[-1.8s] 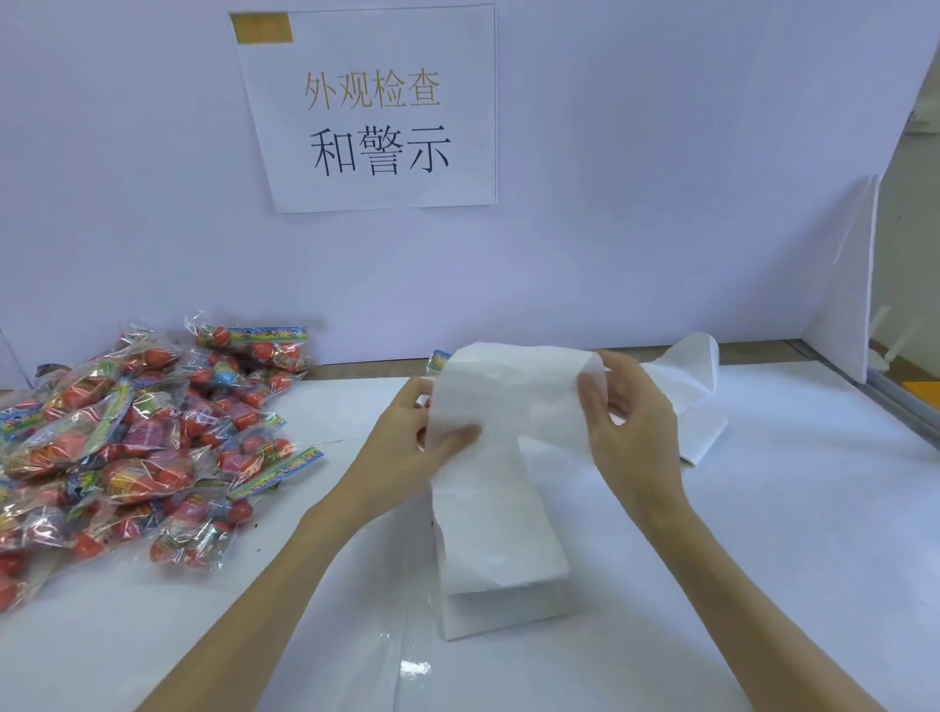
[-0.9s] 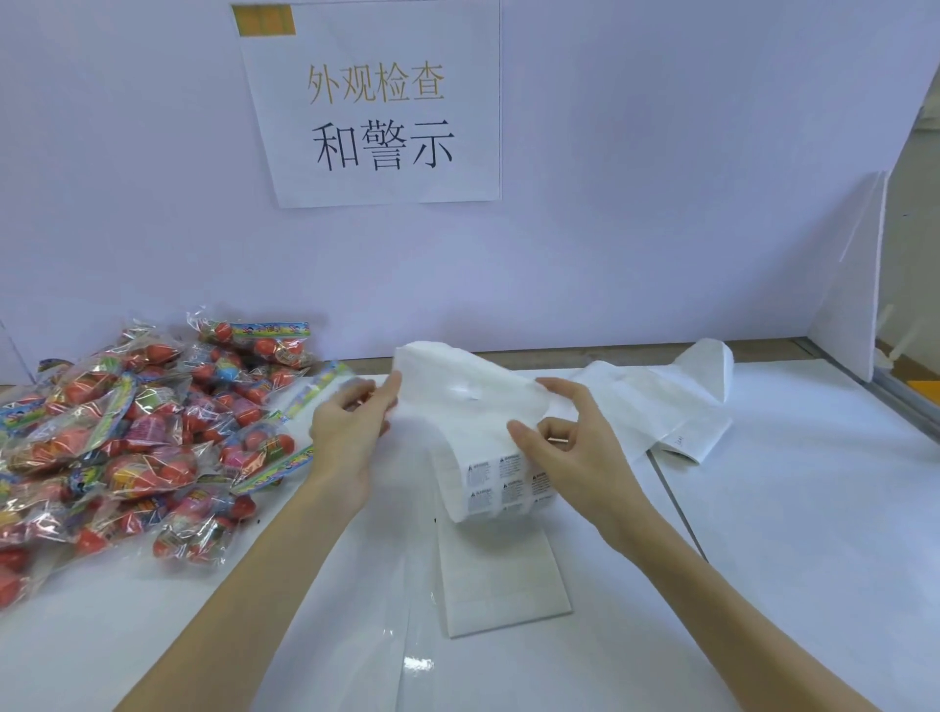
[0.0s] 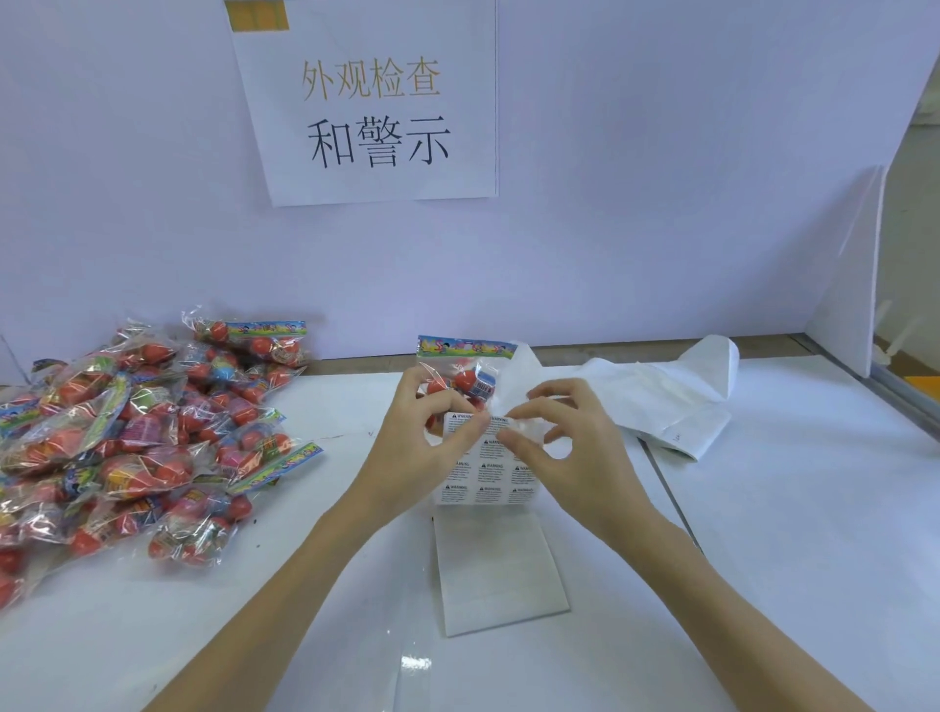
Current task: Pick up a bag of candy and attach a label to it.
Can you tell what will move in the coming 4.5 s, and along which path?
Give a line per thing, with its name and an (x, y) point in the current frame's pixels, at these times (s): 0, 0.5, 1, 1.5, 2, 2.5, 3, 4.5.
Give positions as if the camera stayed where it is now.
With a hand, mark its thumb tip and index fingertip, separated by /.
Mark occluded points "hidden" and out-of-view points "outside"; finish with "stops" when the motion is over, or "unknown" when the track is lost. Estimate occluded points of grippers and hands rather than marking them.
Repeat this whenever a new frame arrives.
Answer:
white strip of warning labels: (485, 467) (483, 469) (482, 471) (482, 470) (483, 470) (484, 471) (483, 465) (477, 544)
left hand: (485, 414)/(482, 421) (481, 415)/(480, 415) (477, 411)/(482, 426) (468, 401)/(474, 430) (467, 403)/(477, 426) (489, 421)/(486, 432) (466, 406)/(476, 431) (505, 426)/(492, 362)
right hand: (503, 435)/(504, 418) (500, 436)/(501, 411) (502, 435)/(490, 413) (504, 434)/(495, 420) (508, 432)/(482, 405) (499, 432)/(493, 417) (509, 425)/(491, 405) (513, 407)/(525, 367)

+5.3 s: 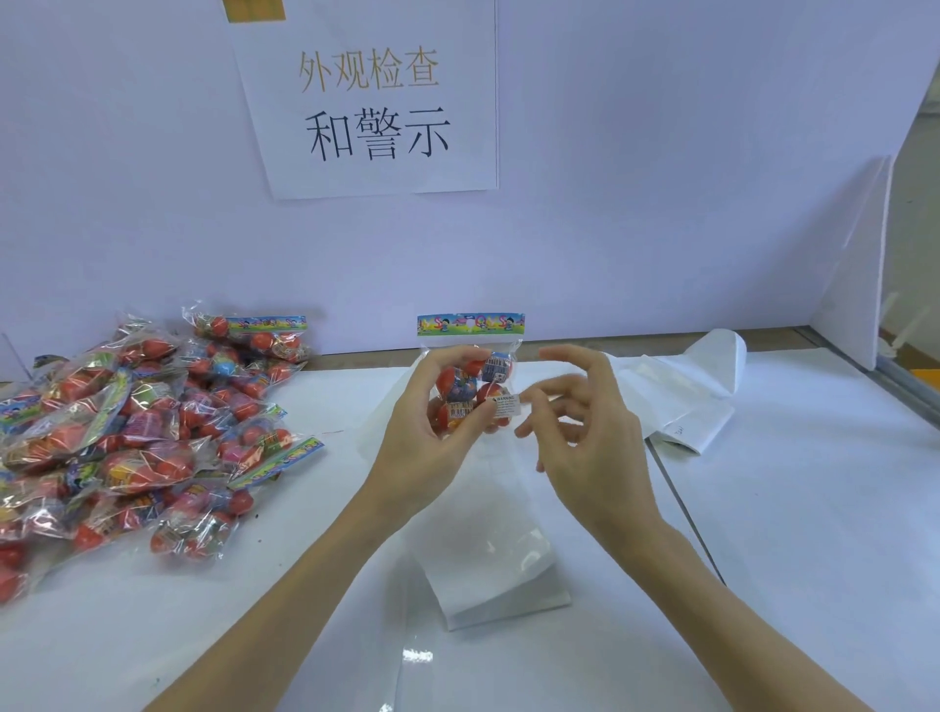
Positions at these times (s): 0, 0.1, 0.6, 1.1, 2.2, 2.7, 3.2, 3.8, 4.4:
clear bag of red candy eggs: (470, 382) (472, 381) (479, 378) (475, 381) (467, 400) (470, 429) hidden hidden hidden
clear bag of red candy eggs: hidden hidden hidden hidden hidden hidden hidden (446, 385) (510, 413)
left hand: (494, 402)/(482, 356) (496, 403)/(484, 355) (497, 399)/(453, 320) (505, 407)/(438, 312) (415, 355)/(422, 377) (443, 369)/(455, 386) (321, 422)/(286, 388) (459, 397)/(439, 358) (521, 483)/(522, 403)
right hand: (534, 397)/(545, 359) (533, 394)/(552, 357) (523, 393)/(510, 414) (522, 394)/(503, 412) (478, 462)/(476, 478) (497, 421)/(515, 458) (646, 332)/(574, 296) (553, 379)/(519, 363) (527, 394)/(514, 373)

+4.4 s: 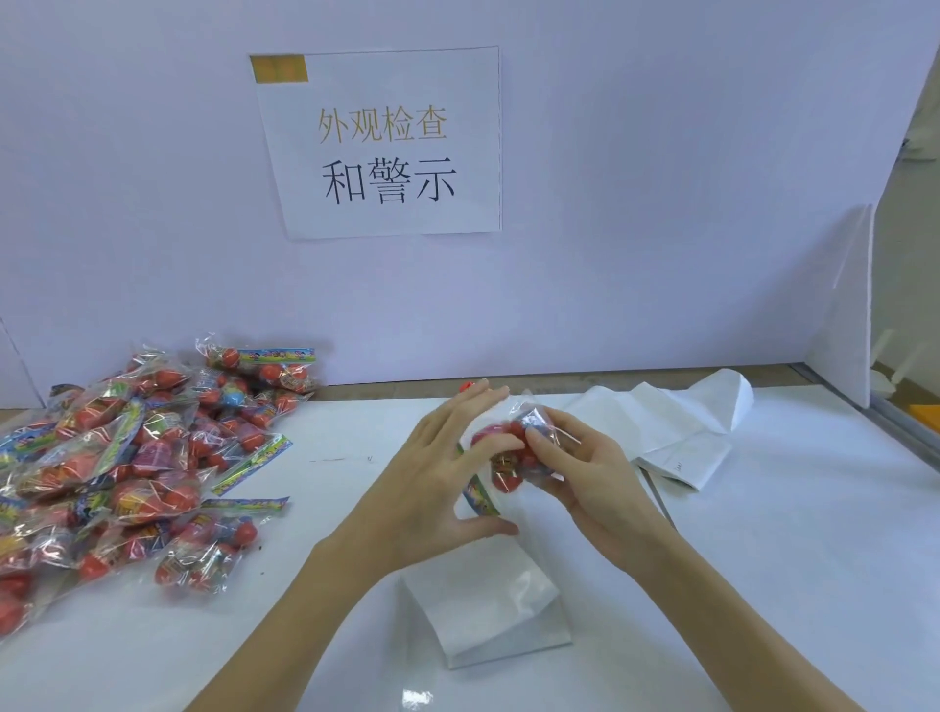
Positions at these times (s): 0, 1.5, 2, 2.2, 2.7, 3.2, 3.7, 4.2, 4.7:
clear bag of red candy eggs: (511, 448) (491, 466) (496, 485) (499, 477) (510, 489) (510, 468) (500, 471) (501, 465) (505, 486)
left hand: (521, 518)/(523, 439) (468, 426)/(474, 436) (479, 429)/(470, 447) (479, 430)/(462, 448) (486, 428)/(489, 443) (462, 426)/(462, 442) (453, 430)/(451, 437) (446, 427)/(450, 436) (494, 439)/(497, 440)
right hand: (528, 429)/(516, 409) (520, 425)/(498, 438) (527, 421)/(501, 439) (543, 412)/(502, 426) (521, 429)/(509, 466) (542, 414)/(510, 432) (539, 425)/(509, 436) (523, 445)/(514, 461) (525, 439)/(525, 446)

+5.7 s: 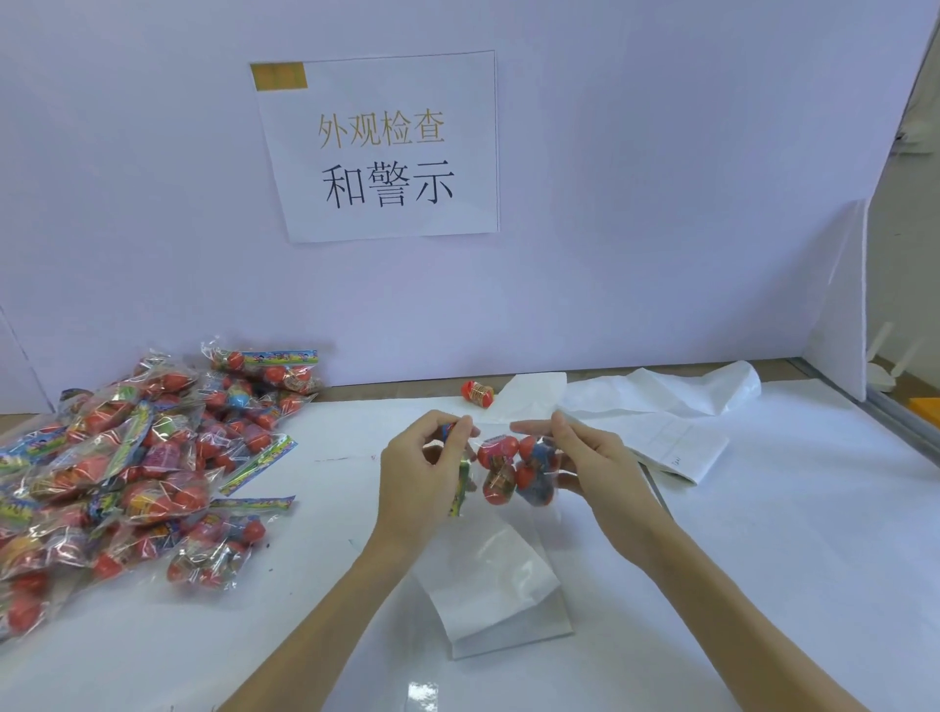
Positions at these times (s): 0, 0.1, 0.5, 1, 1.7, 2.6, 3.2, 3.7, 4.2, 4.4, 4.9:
white strip of warning labels: (488, 574) (488, 574) (488, 574) (488, 574) (488, 574) (488, 574) (488, 574) (488, 574) (488, 574) (488, 574) (494, 509)
clear bag of red candy eggs: (508, 468) (503, 461) (509, 483) (501, 471) (498, 466) (506, 432) (520, 442) (498, 418) (487, 428) (451, 421) (440, 414)
left hand: (460, 419)/(469, 428) (453, 417)/(461, 431) (465, 429)/(469, 422) (467, 422)/(465, 450) (460, 416)/(469, 427) (512, 456)/(496, 400) (492, 435)/(493, 429) (464, 422)/(473, 426) (496, 428)/(452, 391) (459, 418)/(457, 376) (456, 429)/(478, 431)
right hand: (557, 407)/(514, 425) (544, 414)/(510, 432) (533, 433)/(509, 450) (528, 428)/(511, 439) (510, 450)/(503, 441) (539, 425)/(537, 391) (558, 401)/(529, 411) (531, 436)/(526, 413) (527, 450)/(516, 432) (506, 449)/(507, 428) (521, 496)/(521, 430)

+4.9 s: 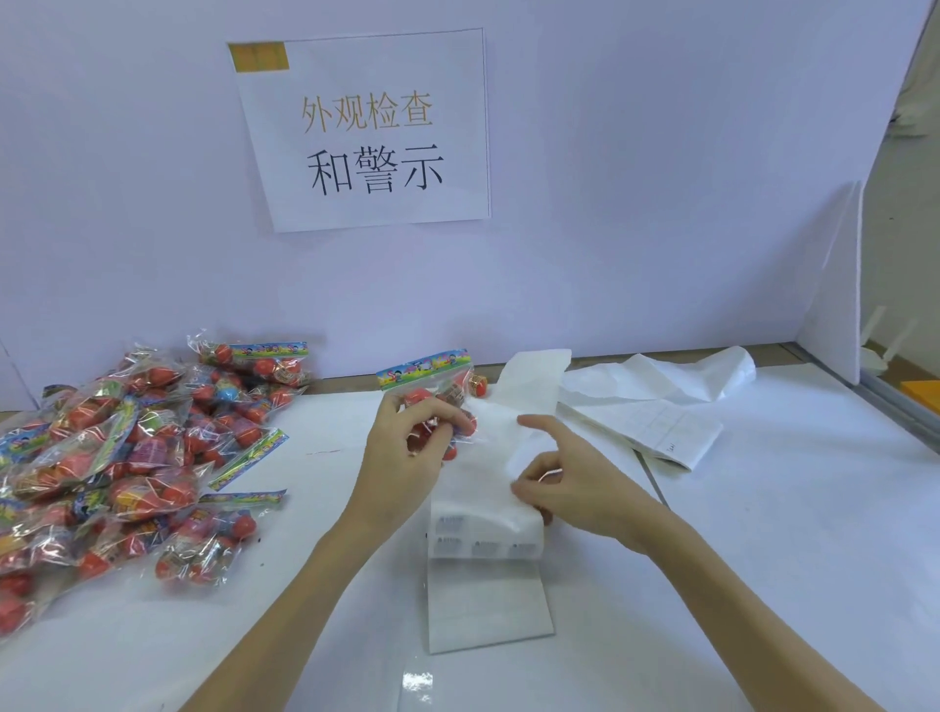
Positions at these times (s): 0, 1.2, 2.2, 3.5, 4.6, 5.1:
white strip of warning labels: (486, 499) (491, 477) (492, 489) (483, 525) stops
clear bag of red candy eggs: (432, 404) (443, 418) (447, 420) (471, 402) (436, 399) (474, 408)
left hand: (448, 419)/(470, 421) (467, 444)/(470, 453) (462, 439)/(480, 461) (496, 452)/(477, 370) (450, 416)/(446, 373) (490, 433)/(482, 378)
right hand: (515, 485)/(514, 419) (514, 443)/(500, 424) (500, 450)/(487, 439) (514, 420)/(527, 394) (555, 406)/(543, 404) (490, 433)/(498, 427)

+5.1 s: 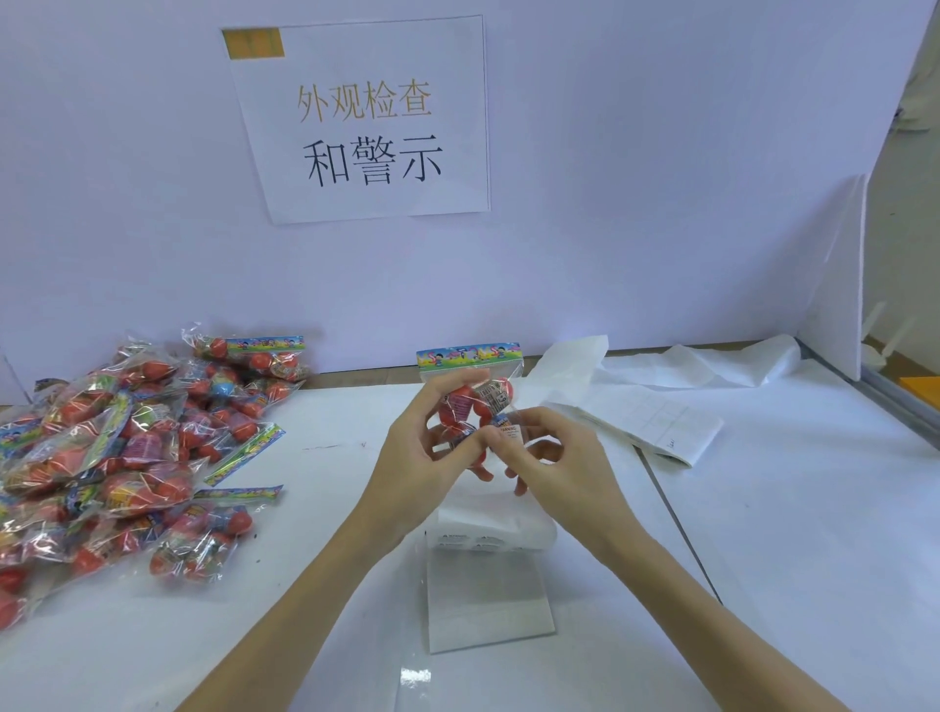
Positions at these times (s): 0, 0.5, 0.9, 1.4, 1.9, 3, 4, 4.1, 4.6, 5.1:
clear bag of red candy eggs: (473, 404) (470, 404) (463, 424) (456, 421) (469, 425) (259, 418) (276, 422) stops
clear bag of red candy eggs: hidden hidden hidden hidden hidden hidden (471, 423) (486, 427) (489, 440) (479, 440)
left hand: (490, 429)/(482, 373) (498, 427)/(475, 364) (458, 397)/(450, 384) (426, 392)/(429, 399) (428, 395)/(433, 400) (318, 445)/(308, 421) (433, 406)/(450, 397) (448, 404)/(461, 398) (447, 397)/(468, 397) (432, 403)/(445, 426)
right hand: (489, 429)/(497, 423) (501, 417)/(491, 434) (498, 437)/(499, 442) (524, 416)/(499, 432) (485, 452)/(485, 444) (542, 391)/(513, 393) (500, 415)/(488, 388) (507, 413)/(497, 404) (524, 400)/(515, 429) (535, 401)/(498, 415)

